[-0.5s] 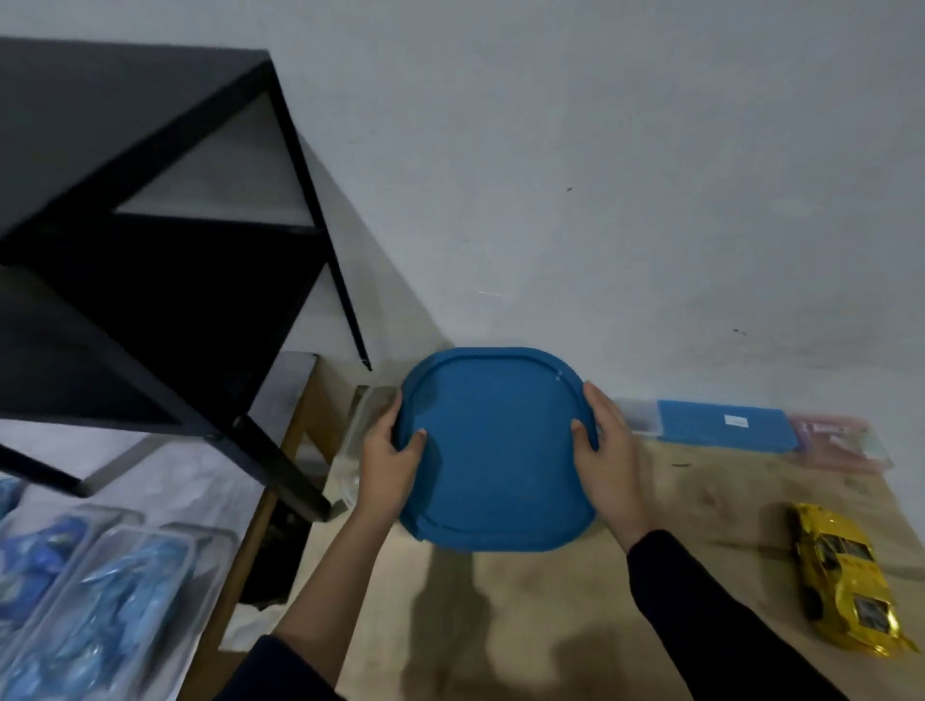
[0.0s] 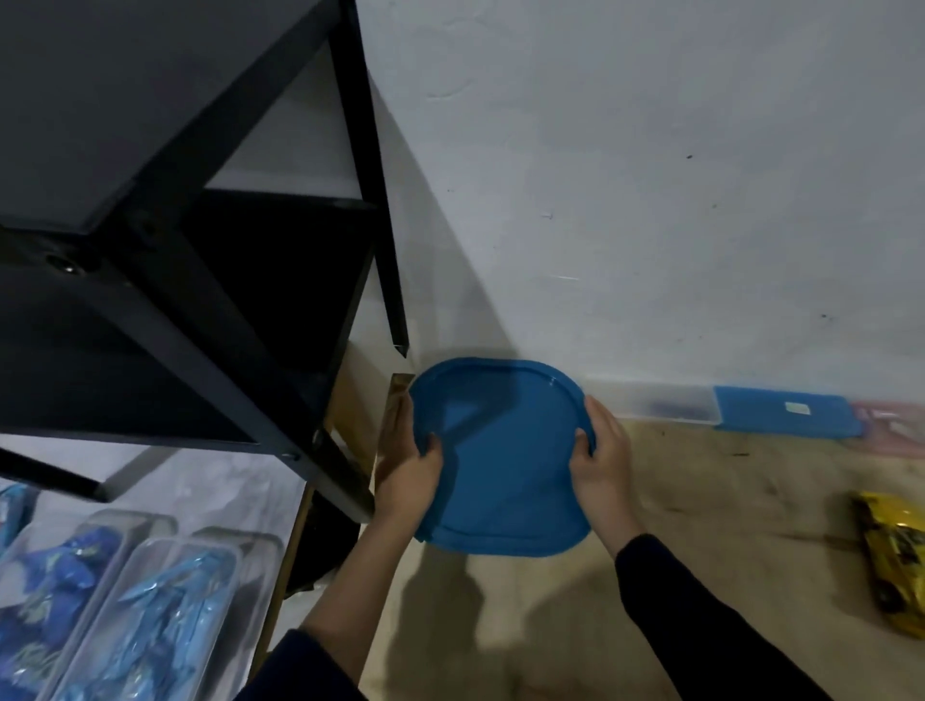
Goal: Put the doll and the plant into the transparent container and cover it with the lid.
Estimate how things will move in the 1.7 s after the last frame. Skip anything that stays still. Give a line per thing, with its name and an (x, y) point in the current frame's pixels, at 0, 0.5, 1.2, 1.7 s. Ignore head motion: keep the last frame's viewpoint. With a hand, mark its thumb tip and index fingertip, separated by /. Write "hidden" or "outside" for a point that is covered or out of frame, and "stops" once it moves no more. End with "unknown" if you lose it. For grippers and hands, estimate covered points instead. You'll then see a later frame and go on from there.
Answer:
left hand: (432, 427)/(406, 385) (424, 418)/(411, 386) (428, 416)/(418, 388) (430, 403)/(414, 375)
right hand: (579, 430)/(581, 395) (581, 423)/(557, 392) (580, 420)/(573, 383) (580, 413)/(586, 385)

